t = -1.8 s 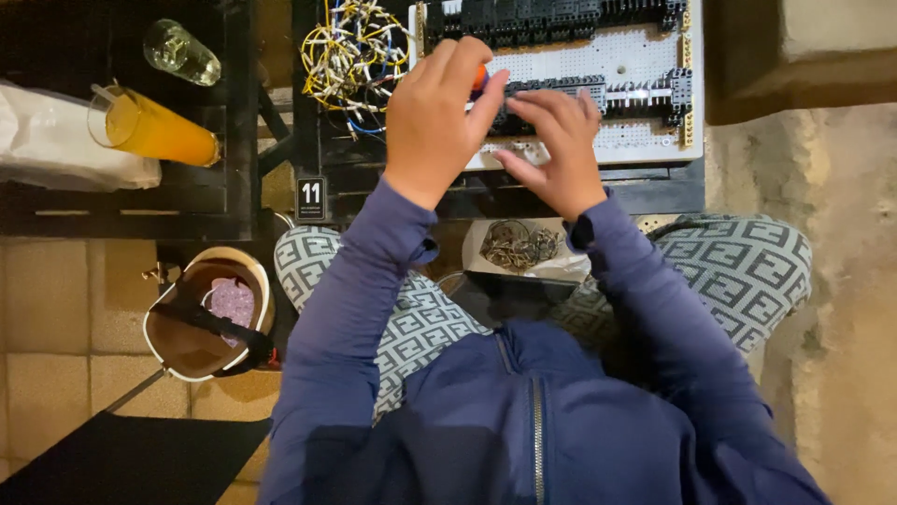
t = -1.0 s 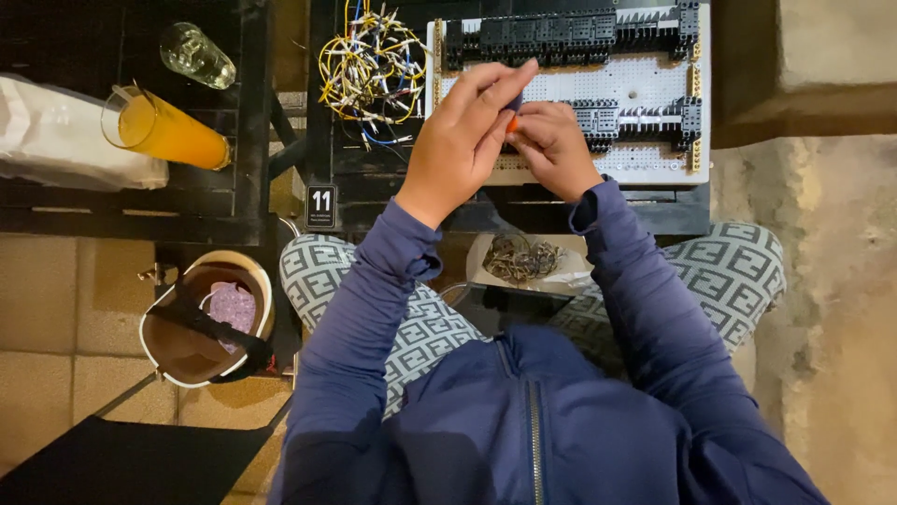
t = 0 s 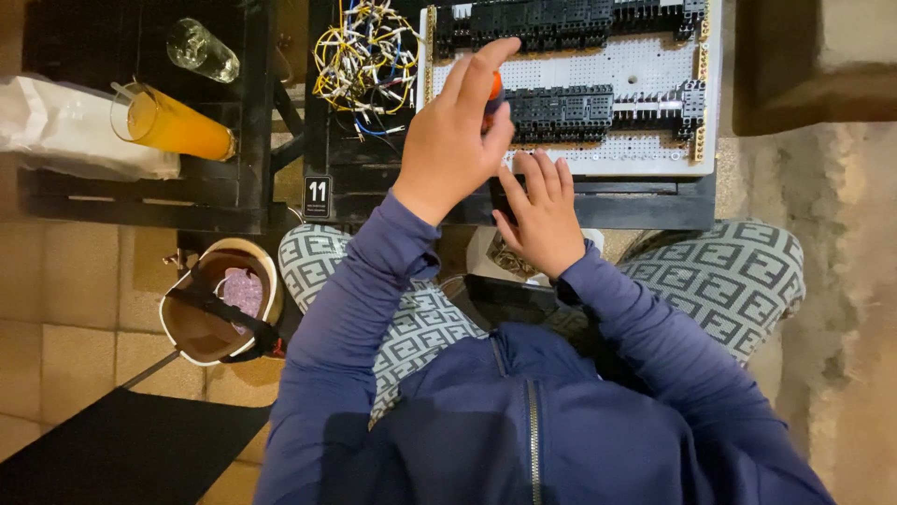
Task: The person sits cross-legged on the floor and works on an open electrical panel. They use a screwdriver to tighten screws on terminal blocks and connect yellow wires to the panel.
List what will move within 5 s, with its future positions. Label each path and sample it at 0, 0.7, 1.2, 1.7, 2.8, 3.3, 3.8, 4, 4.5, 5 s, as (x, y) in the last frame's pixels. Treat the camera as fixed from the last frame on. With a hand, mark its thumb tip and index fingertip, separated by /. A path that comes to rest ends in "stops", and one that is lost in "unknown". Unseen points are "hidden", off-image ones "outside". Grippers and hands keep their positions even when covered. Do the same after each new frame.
orange and blue screwdriver: (493, 95) (480, 90) (496, 93) (505, 102) (488, 96) (514, 103) (512, 97) (501, 92) (499, 96) (513, 98)
left hand: (505, 105)/(514, 49) (498, 92)/(495, 50) (528, 77)/(486, 53) (507, 102)/(492, 16) (508, 85)/(501, 68) (546, 84)/(530, 42) (513, 92)/(527, 19) (522, 80)/(517, 49) (527, 79)/(513, 52) (525, 89)/(548, 53)

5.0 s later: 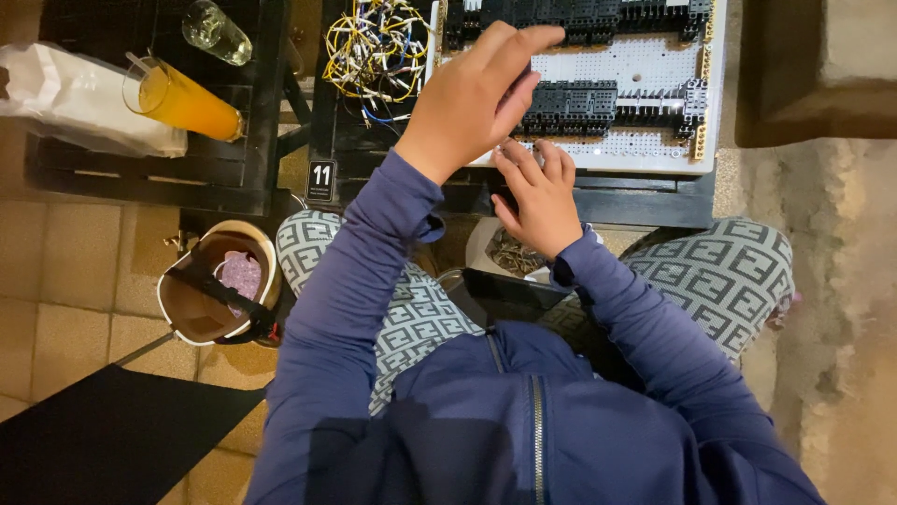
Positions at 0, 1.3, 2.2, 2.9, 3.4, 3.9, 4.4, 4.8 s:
orange and blue screwdriver: (520, 81) (534, 89) (512, 64) (540, 72) (542, 65) (538, 62) (529, 60) (545, 73)
left hand: (532, 73)/(555, 38) (559, 82)/(550, 48) (528, 62)/(534, 23) (538, 74)/outside (551, 58)/(548, 26) (563, 57)/(562, 13) (550, 53)/(555, 9) (552, 69)/(587, 2)
right hand: (495, 196)/(496, 155) (586, 133)/(617, 83) stops

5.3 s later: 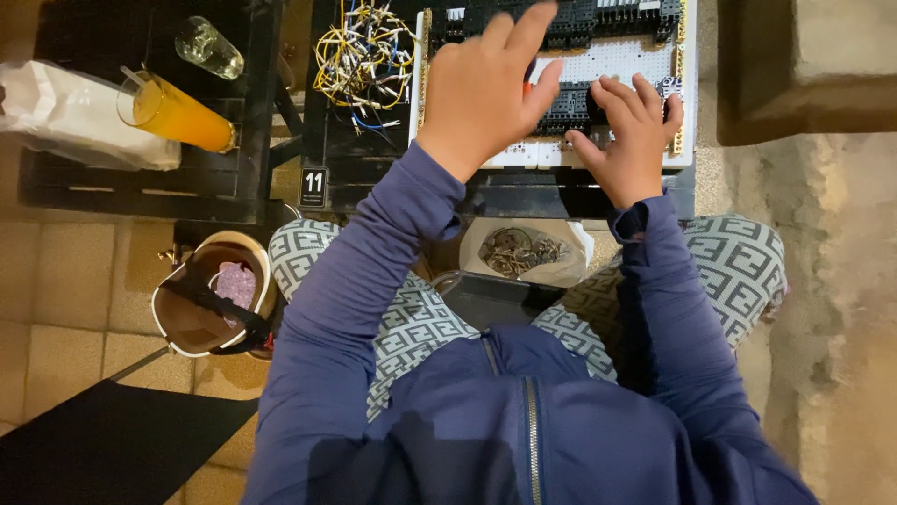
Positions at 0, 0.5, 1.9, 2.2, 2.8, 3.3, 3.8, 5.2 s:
orange and blue screwdriver: (530, 70) hidden (519, 64) (510, 70) hidden hidden hidden (387, 50)
left hand: (559, 60)/(549, 2) (535, 66)/outside (551, 66)/(533, 30) (538, 73)/(524, 44) (526, 110)/(527, 61) (554, 75)/(518, 57) (553, 67)/(527, 1) (339, 73)/(346, 63)

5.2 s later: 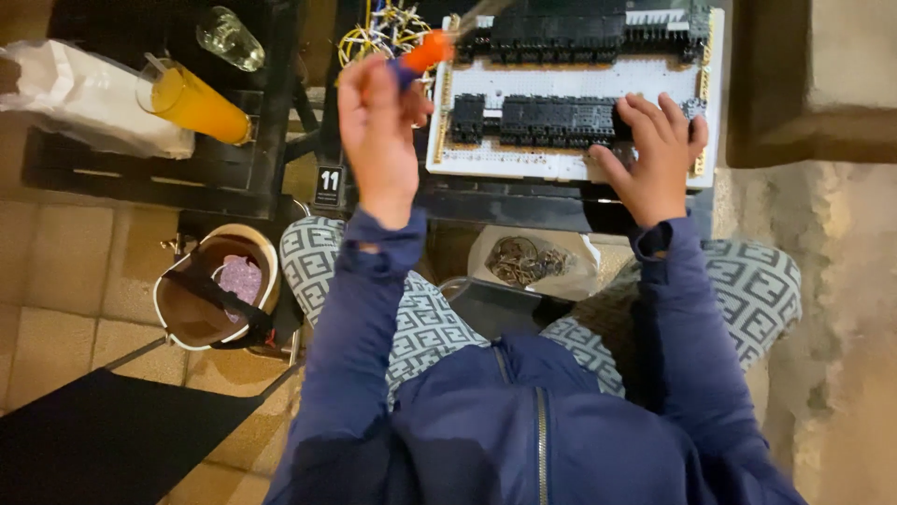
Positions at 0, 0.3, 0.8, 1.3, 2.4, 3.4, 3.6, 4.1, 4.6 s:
orange and blue screwdriver: (428, 53) (331, 142) (337, 161) (360, 153) (351, 151) (437, 165) (439, 161) (447, 161) (449, 161)
short yellow wire: hidden hidden hidden hidden (371, 81) (469, 201) stops
left hand: (379, 74)/(384, 64) (354, 174)/(347, 147) (357, 151)/(371, 146) (381, 150)/(391, 143) (365, 134)/(389, 136) (458, 162)/(448, 164) (458, 159)/(448, 158) (460, 158)/(454, 156) (461, 159)/(455, 153)
right hand: (593, 147)/(619, 104) (587, 142)/(609, 101) (401, 106)/(402, 74) (401, 22)/(398, 37) (385, 98)/(382, 88) (488, 207)/(487, 204) stops

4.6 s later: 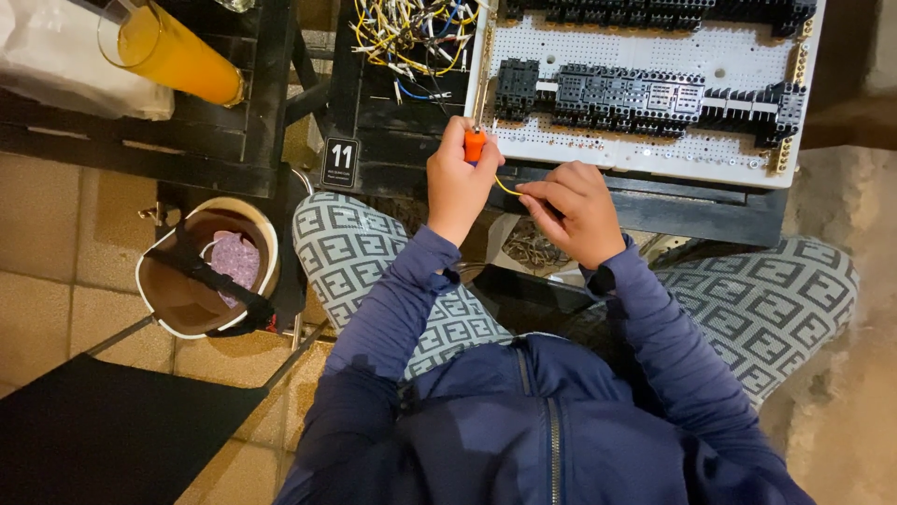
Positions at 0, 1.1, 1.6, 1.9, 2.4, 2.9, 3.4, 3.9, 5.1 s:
orange and blue screwdriver: (475, 143) (477, 144) (475, 142) (474, 143) (473, 141) (472, 139) (467, 143) (455, 62) (482, 67)
short yellow wire: (505, 189) (505, 189) (504, 189) (504, 189) (503, 189) (502, 182) (486, 158) (489, 141) (492, 144)
left hand: (490, 141)/(483, 134) (490, 140)/(482, 137) (489, 138)/(483, 134) (489, 140)/(482, 134) (487, 140)/(482, 132) (489, 137)/(483, 134) (468, 169)/(454, 137) (461, 62)/(437, 0) (484, 62)/outside
right hand: (525, 195)/(521, 191) (525, 195)/(522, 192) (524, 194)/(520, 190) (523, 195)/(520, 190) (523, 194)/(520, 192) (521, 192)/(517, 182) (482, 168)/(487, 162) (484, 152)/(490, 153) (491, 150)/(497, 161)

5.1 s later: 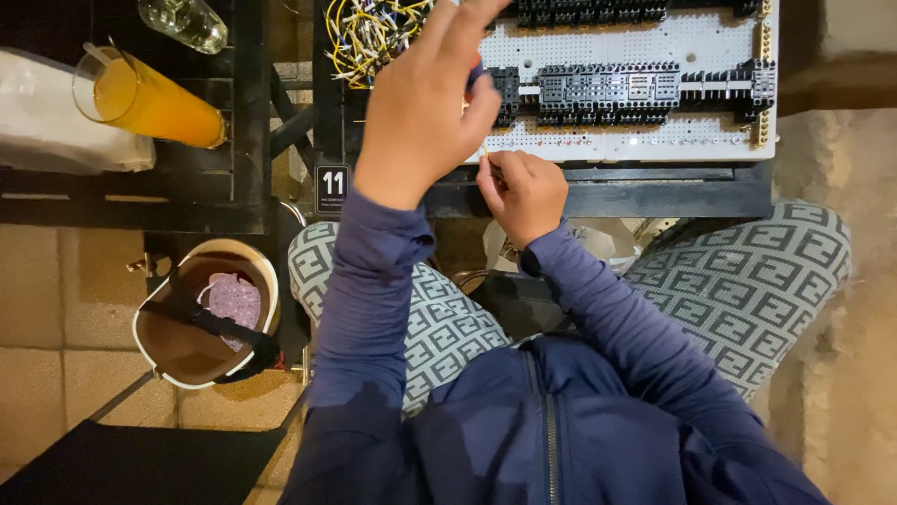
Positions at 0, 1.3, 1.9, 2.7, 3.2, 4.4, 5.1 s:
orange and blue screwdriver: (474, 81) (490, 83) (491, 73) (485, 72) (485, 78) (476, 67) (487, 68)
left hand: (474, 76)/outside (505, 63)/outside (489, 67)/outside (500, 52)/(485, 24) (491, 71)/(481, 10) (515, 49)/(472, 54) (504, 68)/(487, 46)
right hand: (484, 159)/(491, 169) (485, 155)/(498, 174) (482, 146)/(493, 154) (486, 143)/(503, 171) (486, 146)/(501, 175) (488, 140)/(502, 173) (490, 136)/(502, 171)

